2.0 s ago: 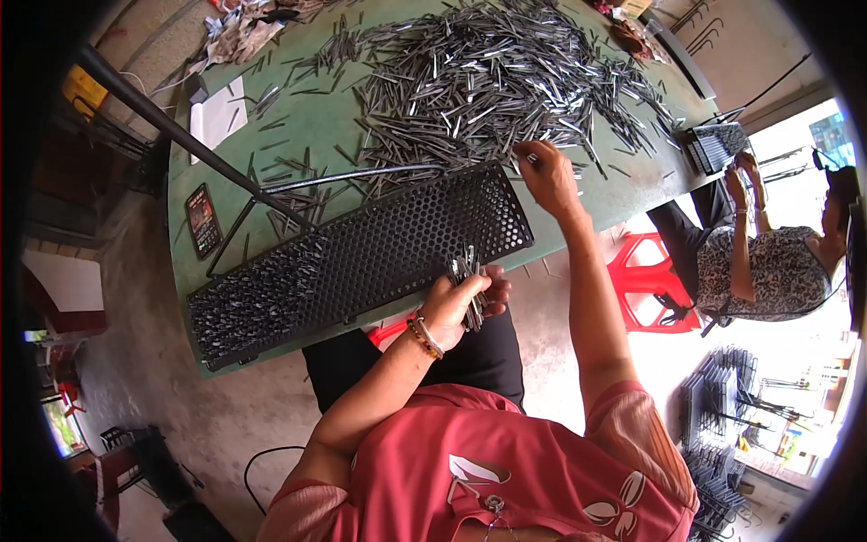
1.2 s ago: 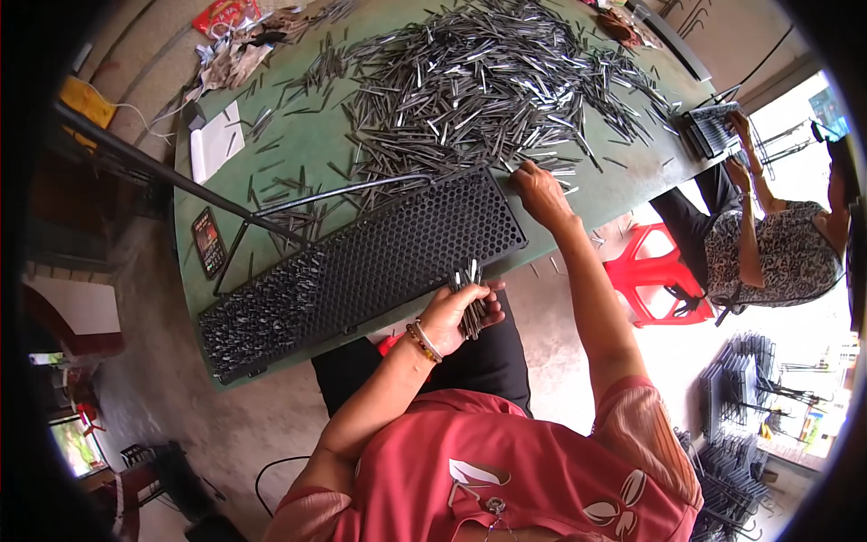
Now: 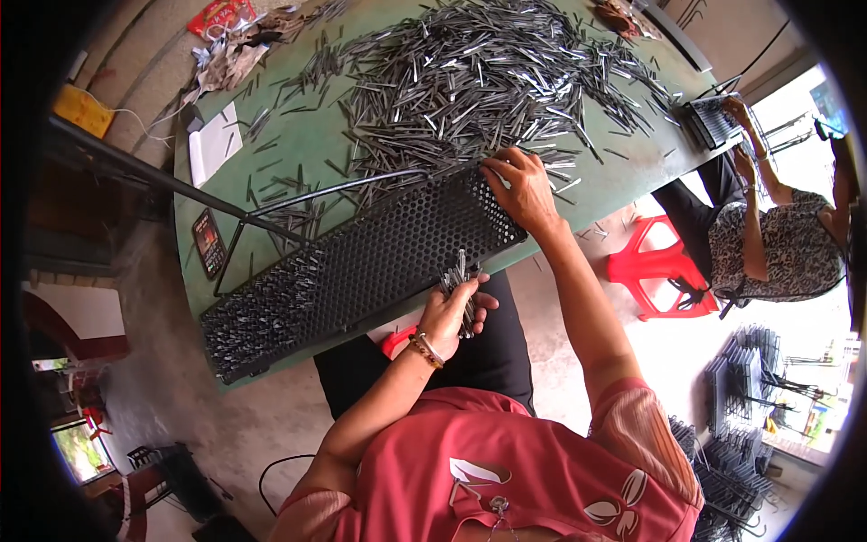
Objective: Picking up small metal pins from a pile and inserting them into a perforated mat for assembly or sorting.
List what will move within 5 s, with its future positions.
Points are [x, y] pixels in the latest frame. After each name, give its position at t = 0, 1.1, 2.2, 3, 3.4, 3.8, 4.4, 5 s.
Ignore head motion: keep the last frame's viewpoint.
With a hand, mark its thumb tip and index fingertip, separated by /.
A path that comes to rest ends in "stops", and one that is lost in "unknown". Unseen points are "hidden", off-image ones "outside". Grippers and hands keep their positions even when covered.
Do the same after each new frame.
right hand: [490, 172]/[489, 159] [492, 155]/[495, 146] [485, 168]/[485, 158] [476, 228]/[477, 224] [476, 250]/[473, 249] [509, 181]/[502, 173] [491, 172]/[487, 160] [483, 215]/[478, 216]

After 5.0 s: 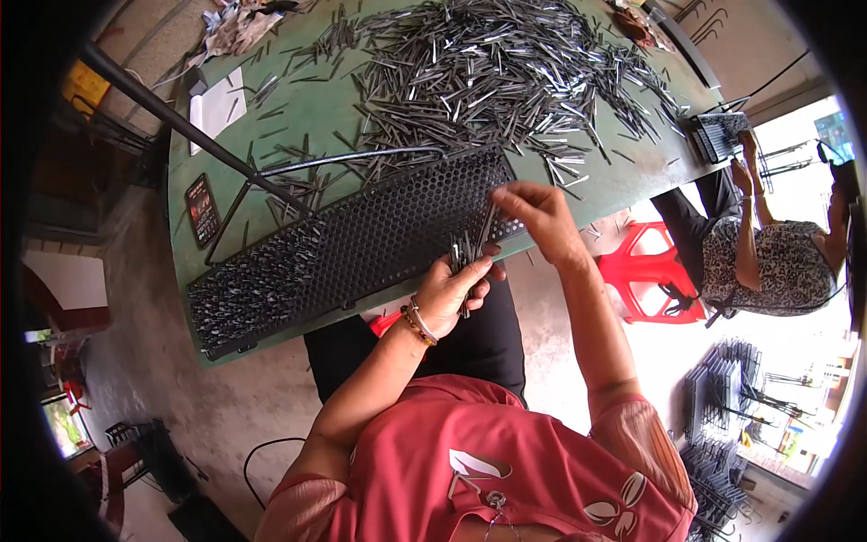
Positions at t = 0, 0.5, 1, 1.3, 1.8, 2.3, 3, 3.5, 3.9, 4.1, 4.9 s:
bundle of metal pins: [465, 268] [463, 270] [465, 271] [464, 272] [466, 271] [466, 275] [462, 269] [453, 270] [439, 260] [439, 260] [455, 276]
left hand: [487, 261]/[498, 254] [482, 259]/[493, 257] [484, 264]/[494, 261] [483, 265]/[494, 262] [485, 266]/[496, 263] [481, 271]/[495, 263] [480, 263]/[492, 257] [468, 258]/[481, 254] [463, 240]/[471, 243] [460, 243]/[469, 244] [472, 258]/[484, 263]
right hand: [498, 199]/[491, 200] [509, 140]/[507, 135] [507, 149]/[507, 139] [500, 161]/[499, 148] [500, 159]/[496, 148] [494, 164]/[492, 153] [474, 228]/[471, 232] [488, 145]/[488, 135] [476, 195]/[467, 191] [494, 176]/[482, 174] [481, 164]/[473, 147]

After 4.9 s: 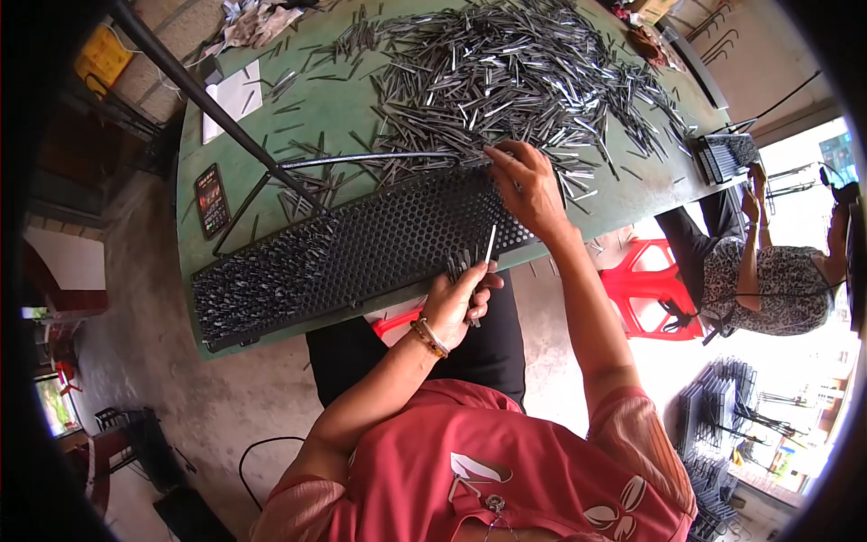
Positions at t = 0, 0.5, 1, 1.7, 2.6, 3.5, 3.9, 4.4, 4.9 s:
right hand: [495, 173]/[489, 156] [496, 179]/[491, 166] [504, 185]/[502, 176] [495, 169]/[492, 154] [490, 243]/[490, 240] [542, 148]/[539, 143] [526, 158]/[528, 151] [519, 176]/[522, 163] [525, 177]/[526, 166]

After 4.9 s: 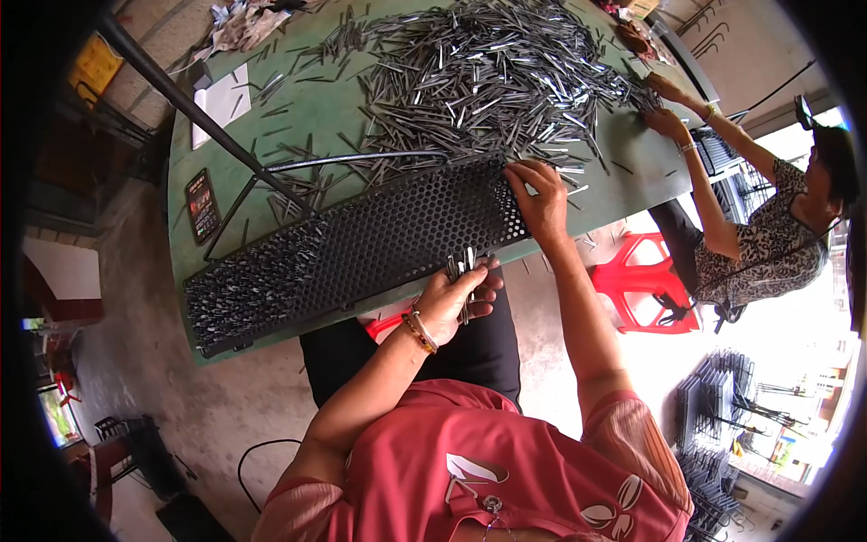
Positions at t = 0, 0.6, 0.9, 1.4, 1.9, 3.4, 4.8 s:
right hand: [514, 173]/[514, 162] [487, 231]/[485, 228] [512, 160]/[516, 147] [503, 170]/[503, 155] [498, 176]/[495, 165] [476, 160]/[476, 150] [485, 173]/[485, 161]

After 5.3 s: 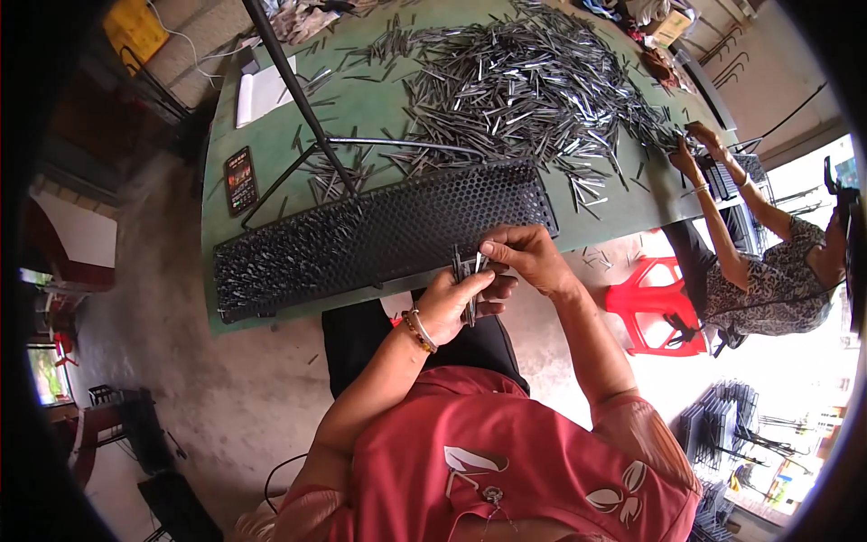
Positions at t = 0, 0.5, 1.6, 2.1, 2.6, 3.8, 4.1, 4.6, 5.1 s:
left hand: [489, 274]/[503, 268] [500, 269]/[512, 270] [488, 270]/[501, 267] [485, 260]/[500, 257] [484, 260]/[500, 260] [484, 254]/[500, 256] [488, 256]/[503, 259] stops
right hand: [485, 248]/[483, 256] [505, 233]/[501, 238] [488, 175]/[486, 166] [495, 174]/[495, 165] [488, 189]/[487, 185] [501, 215]/[495, 216] [528, 165]/[525, 157] [517, 170]/[516, 162] [513, 180]/[512, 169]

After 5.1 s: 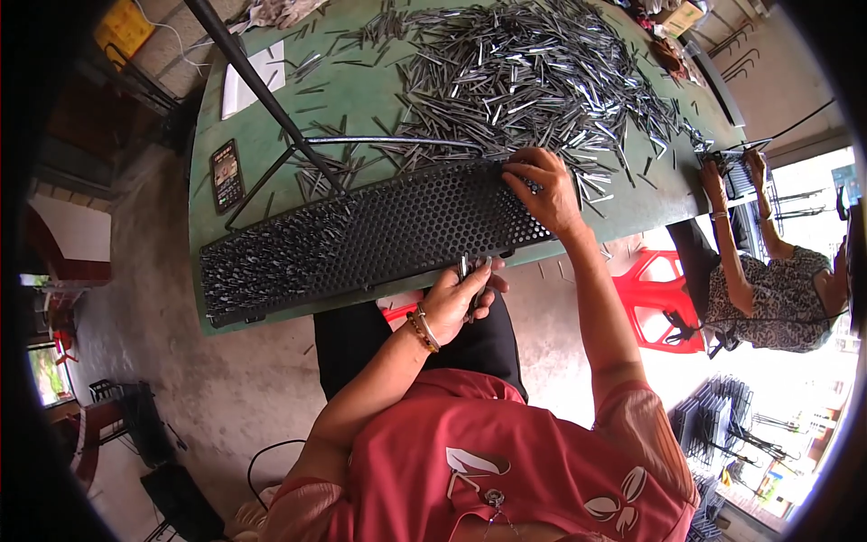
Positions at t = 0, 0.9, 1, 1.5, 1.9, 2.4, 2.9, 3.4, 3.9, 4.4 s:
left hand: [487, 265]/[503, 268] [493, 259]/[508, 261] [496, 262]/[511, 263] [498, 274]/[510, 261] [500, 269]/[510, 256] [502, 283]/[514, 273] [498, 275]/[510, 261] [497, 265]/[511, 259] [492, 273]/[510, 268] [495, 266]/[512, 265]
right hand: [514, 176]/[513, 164] [543, 194]/[536, 194] [545, 174]/[543, 170] [531, 171]/[531, 162] [503, 231]/[503, 227] [529, 168]/[530, 156] [517, 177]/[517, 166] [514, 213]/[511, 206] [511, 179]/[511, 167] [494, 250]/[491, 246]

